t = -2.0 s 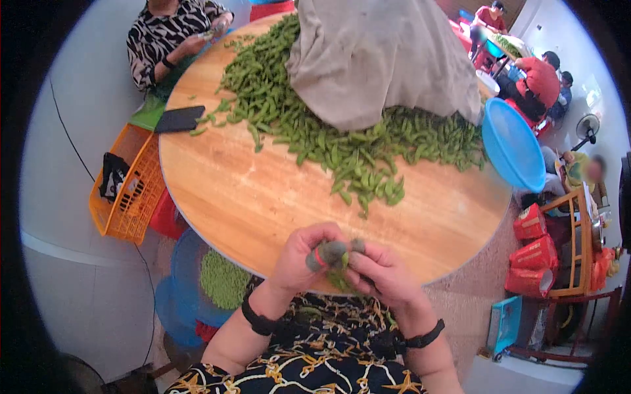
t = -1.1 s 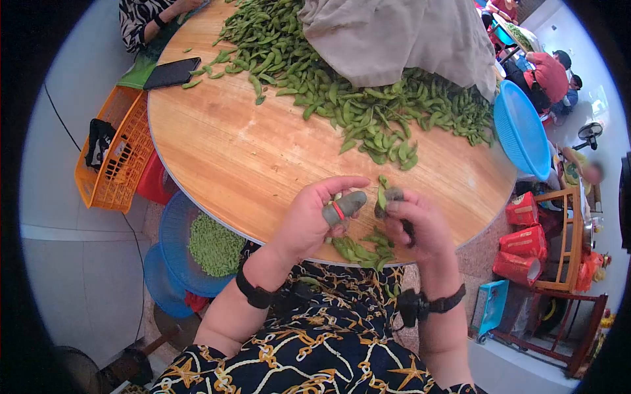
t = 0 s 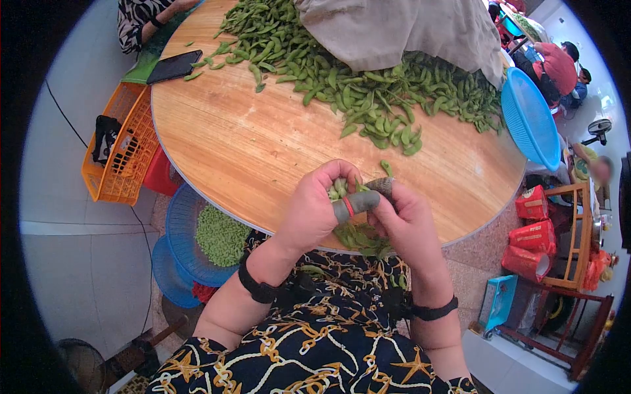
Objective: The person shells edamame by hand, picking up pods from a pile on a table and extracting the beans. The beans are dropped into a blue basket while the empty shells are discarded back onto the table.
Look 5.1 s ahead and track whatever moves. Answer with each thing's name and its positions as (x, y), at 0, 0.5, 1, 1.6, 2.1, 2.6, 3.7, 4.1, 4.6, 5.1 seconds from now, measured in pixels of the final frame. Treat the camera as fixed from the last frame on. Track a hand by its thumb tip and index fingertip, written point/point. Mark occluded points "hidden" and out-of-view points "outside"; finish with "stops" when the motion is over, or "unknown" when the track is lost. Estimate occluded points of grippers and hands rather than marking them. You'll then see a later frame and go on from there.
green edamame pod: (361, 189) (346, 235) hidden hidden hidden hidden hidden hidden hidden hidden
handful of shelled beans: (337, 189) (294, 205) (273, 225) hidden hidden hidden hidden hidden hidden hidden
green edamame pod: hidden hidden hidden hidden (385, 196) (385, 196) (385, 196) (386, 179) (378, 193) (385, 206)
left hand: (366, 194)/(362, 183) (322, 208)/(325, 197) (292, 241)/(292, 229) (260, 213)/(264, 186) (374, 184)/(373, 173) (373, 178)/(372, 169) (364, 181)/(372, 179) (381, 235)/(388, 227) (377, 181)/(379, 179) (387, 194)/(390, 194)
right hand: (372, 195)/(367, 202) (374, 232)/(369, 237) (404, 157)/(413, 150) (389, 172)/(399, 167) (405, 177)/(395, 187) (401, 187)/(392, 209) (406, 192)/(399, 194) (396, 195)/(400, 182) (397, 201)/(389, 221) (395, 202)/(386, 214)

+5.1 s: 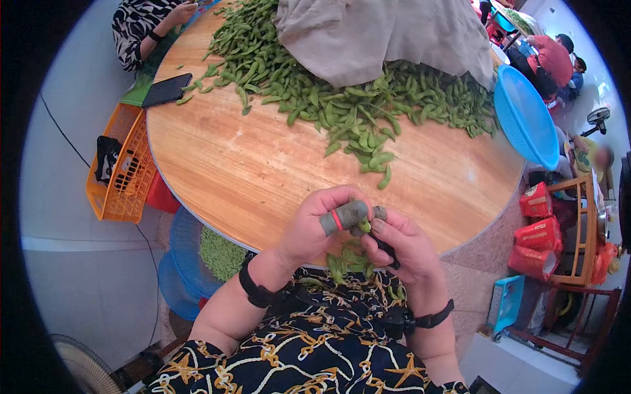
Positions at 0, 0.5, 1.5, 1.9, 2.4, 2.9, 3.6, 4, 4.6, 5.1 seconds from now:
green edamame pod: (365, 226) (362, 193) hidden hidden hidden hidden hidden hidden hidden hidden
green edamame pod: (385, 178) (385, 178) (385, 177) (386, 176) (345, 194) (355, 197) (359, 196) (370, 205) (358, 242) hidden
green edamame pod: hidden hidden hidden (353, 175) (353, 175) (353, 175) (353, 175) (353, 175) (353, 175) (359, 186)
left hand: (365, 215)/(368, 214) (361, 204)/(359, 178) (354, 221)/(364, 207) (352, 221)/(367, 212) (344, 204)/(346, 195) (355, 211)/(354, 198) (362, 217)/(367, 199) (354, 213)/(362, 195) (328, 184)/(329, 176) (338, 192)/(346, 177)
right hand: (376, 221)/(368, 233) (374, 210)/(368, 214) (371, 211)/(377, 211) (388, 186)/(404, 188) (373, 217)/(363, 230) (370, 216)/(363, 230) (372, 211)/(368, 221) (375, 212)/(374, 207) (378, 217)/(376, 214) (365, 188)/(373, 183)

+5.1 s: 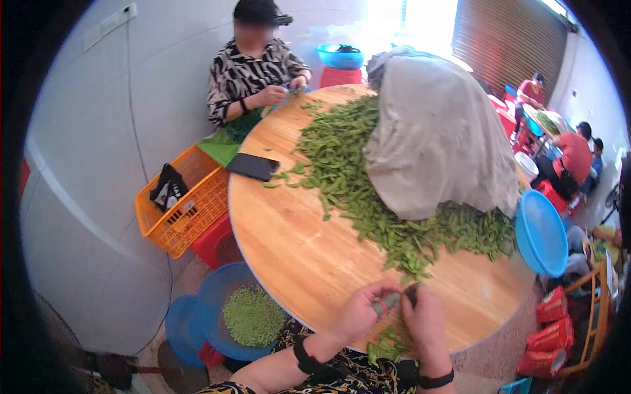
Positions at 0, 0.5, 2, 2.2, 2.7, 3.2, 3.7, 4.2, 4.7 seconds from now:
green edamame pod: (406, 295) (408, 304) (400, 304) (405, 304) (407, 324) hidden hidden hidden hidden
green edamame pod: hidden hidden (408, 279) (408, 279) (408, 279) (405, 279) (400, 314) stops
left hand: (392, 297)/(399, 287) (402, 306)/(405, 300) (406, 317)/(404, 308) (405, 312)/(407, 300) (401, 319)/(415, 305) (379, 288)/(383, 282) (396, 307)/(403, 299) (397, 303)/(396, 302) (398, 305)/(398, 305)
right hand: (407, 296)/(414, 294) (414, 308)/(413, 304) (405, 317)/(402, 323) (410, 313)/(405, 319) (422, 306)/(417, 309) (414, 285)/(420, 281) (407, 314)/(406, 319) (404, 312)/(399, 317) (404, 313)/(397, 323)

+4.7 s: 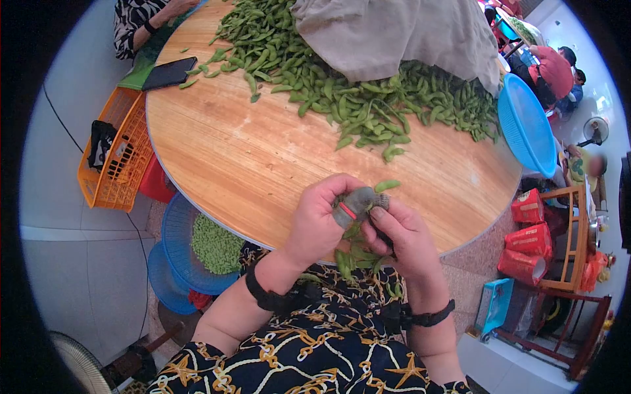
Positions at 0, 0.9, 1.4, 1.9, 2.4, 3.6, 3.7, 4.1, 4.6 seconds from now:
green edamame pod: (386, 185) (386, 185) (386, 185) (386, 185) (386, 185) (386, 185) (380, 196) (377, 214) hidden
green edamame pod: hidden (356, 189) (374, 196) (370, 210) (375, 214) (354, 182) (353, 183) (347, 185) (359, 173)
left hand: (365, 198)/(365, 198) (352, 195)/(363, 184) (365, 197)/(373, 181) (363, 198)/(370, 196) (369, 203)/(375, 203) (342, 184)/(348, 170) (340, 182)/(345, 170) (339, 182)/(342, 174) (348, 189)/(355, 175)
right hand: (376, 209)/(367, 223) (393, 147)/(409, 153) (380, 202)/(380, 210) (390, 216)/(379, 236) (385, 215)/(376, 231) (401, 182)/(402, 179) (393, 198)/(402, 194) (400, 157)/(408, 151) (381, 215)/(391, 213)

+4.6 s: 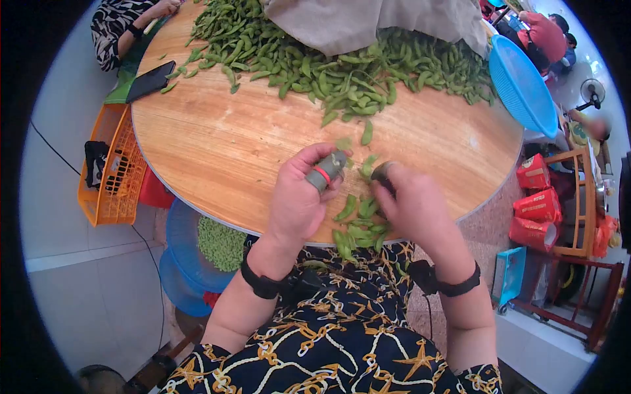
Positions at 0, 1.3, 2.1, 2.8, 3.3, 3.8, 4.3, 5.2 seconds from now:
green edamame pod: (368, 166) (370, 162) (349, 165) (358, 181) (355, 181) (348, 244) hidden hidden
green edamame pod: (367, 132) (367, 132) (367, 132) (367, 132) (367, 132) (367, 132) (368, 132) (353, 189)
handful of shelled beans: hidden (324, 185) (323, 171) hidden hidden hidden hidden hidden
left hand: (335, 164)/(340, 148) (359, 187)/(358, 155) (342, 168)/(345, 154) (355, 178)/(358, 177) (338, 165)/(347, 169) (316, 151)/(328, 160) (316, 149)/(325, 137) (332, 169)/(344, 170)
right hand: (376, 188)/(386, 185) (385, 168)/(392, 167) (374, 184)/(366, 200) (370, 184)/(360, 197) (368, 189)/(365, 207) (368, 264)/(361, 258) (373, 147)/(385, 143) (367, 182)/(360, 196)

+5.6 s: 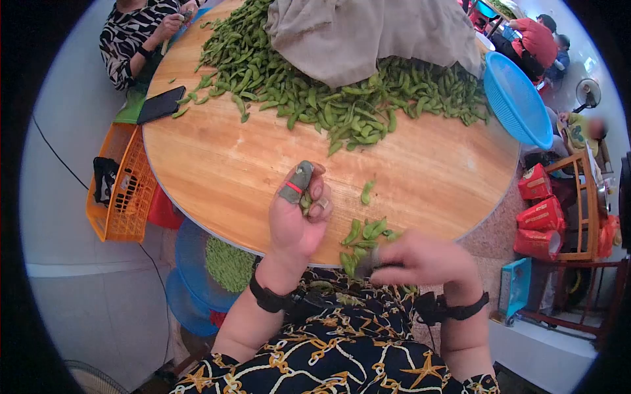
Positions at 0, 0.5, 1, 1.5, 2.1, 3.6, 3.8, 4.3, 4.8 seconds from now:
handful of shelled beans: (306, 202) (317, 205) (324, 209) hidden hidden hidden hidden hidden hidden
green edamame pod: hidden hidden (375, 175) (357, 201) (361, 211) hidden hidden hidden hidden
green edamame pod: hidden hidden hidden (368, 182) (368, 182) (346, 190) (365, 206) (374, 201) (406, 215)
left hand: (305, 171)/(322, 174) (315, 172)/(328, 172) (326, 177)/(338, 177) (345, 190)/(350, 181) (353, 199)/(361, 200) (351, 206)/(358, 187) (351, 204)/(359, 187) (378, 220)/(380, 209) (371, 210)/(377, 195)
right hand: (376, 281)/(379, 268) (404, 122)/(414, 124) (384, 186)/(396, 184) (369, 212)/(369, 221) (371, 216)/(372, 232) (366, 198)/(372, 196) (368, 190)/(373, 188) (384, 183)/(383, 193) (419, 193)/(417, 201)

